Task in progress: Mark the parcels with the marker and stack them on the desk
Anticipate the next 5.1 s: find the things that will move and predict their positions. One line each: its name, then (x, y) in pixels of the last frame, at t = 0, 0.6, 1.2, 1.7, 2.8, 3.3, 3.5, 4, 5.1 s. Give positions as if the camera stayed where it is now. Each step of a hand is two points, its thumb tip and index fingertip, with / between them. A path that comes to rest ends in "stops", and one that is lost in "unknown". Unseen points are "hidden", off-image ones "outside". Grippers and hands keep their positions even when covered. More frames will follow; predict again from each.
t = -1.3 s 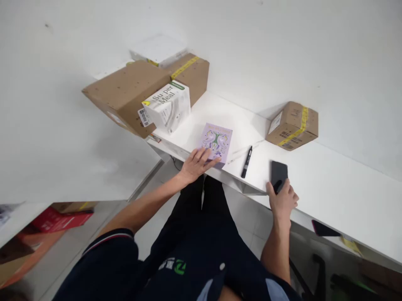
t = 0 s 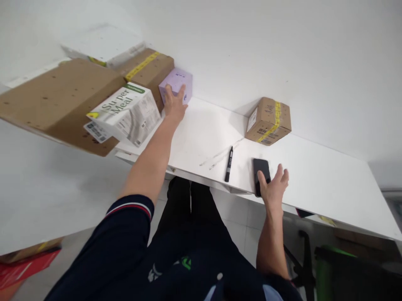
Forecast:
small cardboard parcel with yellow tape: (269, 121) (251, 118) (182, 148) (185, 151) (195, 160) (192, 150) (194, 147) (196, 149) (196, 153)
left hand: (195, 103)/(182, 86) (210, 137)/(208, 128) (155, 154)/(155, 144) (180, 189)/(161, 157) (181, 177)/(154, 148) (174, 166)/(160, 143) (186, 172)/(163, 146) unknown
right hand: (259, 172)/(279, 165) (259, 119)/(265, 115) (192, 182)/(192, 163) (215, 161)/(224, 144) (209, 175)/(216, 159) (217, 163)/(221, 150) (209, 167)/(214, 156) (204, 176)/(213, 160) (212, 173)/(219, 161)

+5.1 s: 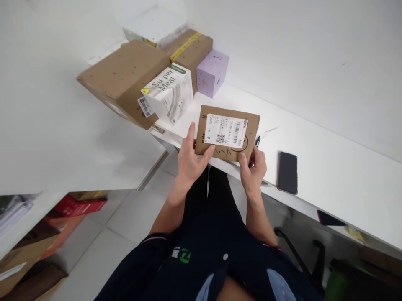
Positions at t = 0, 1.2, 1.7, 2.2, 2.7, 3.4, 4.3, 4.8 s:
black marker pen: (257, 144) (253, 156) (262, 150) (253, 130) (243, 126) (245, 127) (248, 157) (243, 161)
left hand: (214, 147)/(194, 123) (231, 151)/(223, 135) stops
right hand: (240, 154)/(247, 144) (259, 158)/(251, 150) (264, 151)/(264, 147) (245, 127)/(243, 123) (234, 129)/(233, 129) (235, 129)/(234, 130) (254, 144)/(249, 136) (270, 167)/(295, 160)

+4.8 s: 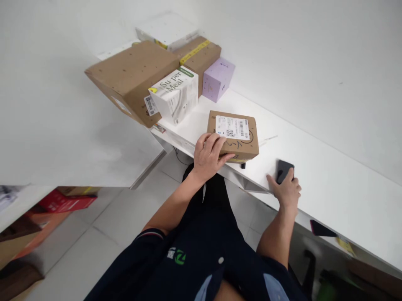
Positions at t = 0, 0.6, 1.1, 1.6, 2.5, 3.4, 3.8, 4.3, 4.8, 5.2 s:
black smartphone: (285, 176) (288, 181) (229, 177) (231, 177) (233, 171) (229, 167) (231, 168) (245, 172) stops
left hand: (234, 155)/(226, 139) (234, 164)/(227, 149) (217, 186)/(224, 171) (210, 170)/(225, 170) (215, 162)/(228, 165) (212, 159)/(223, 164) (213, 161)/(224, 169) (228, 165)/(240, 169) (224, 163)/(235, 168) (229, 166)/(239, 169)
right hand: (269, 173)/(293, 168) (285, 179)/(301, 173) (230, 185)/(248, 166) (244, 178)/(243, 173) (243, 173)/(245, 169) (240, 172)/(243, 165) (240, 176)/(245, 166) (241, 188)/(258, 170) (247, 178)/(253, 170) (244, 183)/(255, 169)

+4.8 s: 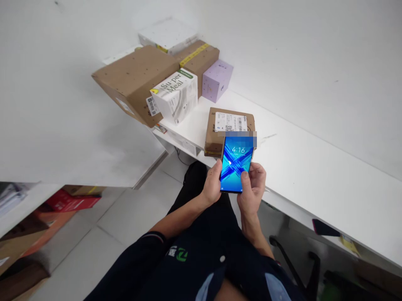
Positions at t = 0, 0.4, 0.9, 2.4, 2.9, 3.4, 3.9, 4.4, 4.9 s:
small cardboard parcel with yellow tape: (230, 130) (230, 130) (230, 130) hidden (237, 88) stops
black marker pen: hidden hidden (246, 156) (246, 156) (248, 145) (248, 145) (248, 145) (259, 147) (261, 145)
black smartphone: (236, 164) (239, 165) (269, 171) (280, 175) stops
white Super Meal box: (175, 95) (175, 95) (175, 95) (175, 95) (175, 95) (175, 95) (178, 96) (203, 114) (224, 137)
left hand: (221, 158)/(233, 164) (226, 161)/(236, 164) (238, 175)/(245, 166) unknown
right hand: (244, 172)/(250, 165) (241, 177)/(252, 165) (252, 180)/(279, 169) (243, 131)/(248, 123) (238, 156)/(240, 149) (239, 157)/(239, 152) (244, 157)/(241, 152) (255, 159)/(253, 152) (261, 152)/(256, 144)

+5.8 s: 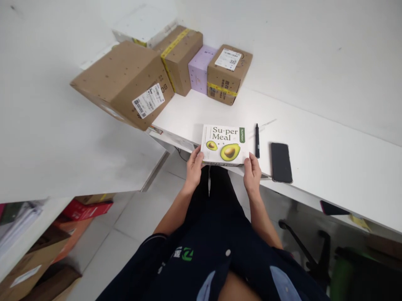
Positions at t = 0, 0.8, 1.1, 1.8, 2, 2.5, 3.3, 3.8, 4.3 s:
black marker pen: (257, 140) (257, 140) (256, 135) (256, 137) (257, 137) (276, 139) (239, 138) (244, 141) (242, 140)
white Super Meal box: (224, 145) (231, 142) (231, 142) (231, 142) (232, 142) (230, 141) (234, 139) stops
left hand: (201, 151)/(202, 146) (209, 148)/(208, 142) (211, 151)/(208, 143) (219, 148)/(206, 139) (218, 147)/(208, 139) (220, 155)/(206, 139) (231, 156)/(222, 145) (229, 156)/(220, 146) (229, 157)/(220, 147)
right hand: (248, 158)/(246, 153) (261, 150)/(255, 148) (254, 141)/(257, 132) (254, 142)/(256, 133) (254, 141)/(257, 133) (278, 138)/(284, 130) (230, 135)/(229, 130) (227, 137)/(227, 141) (226, 138)/(226, 141)

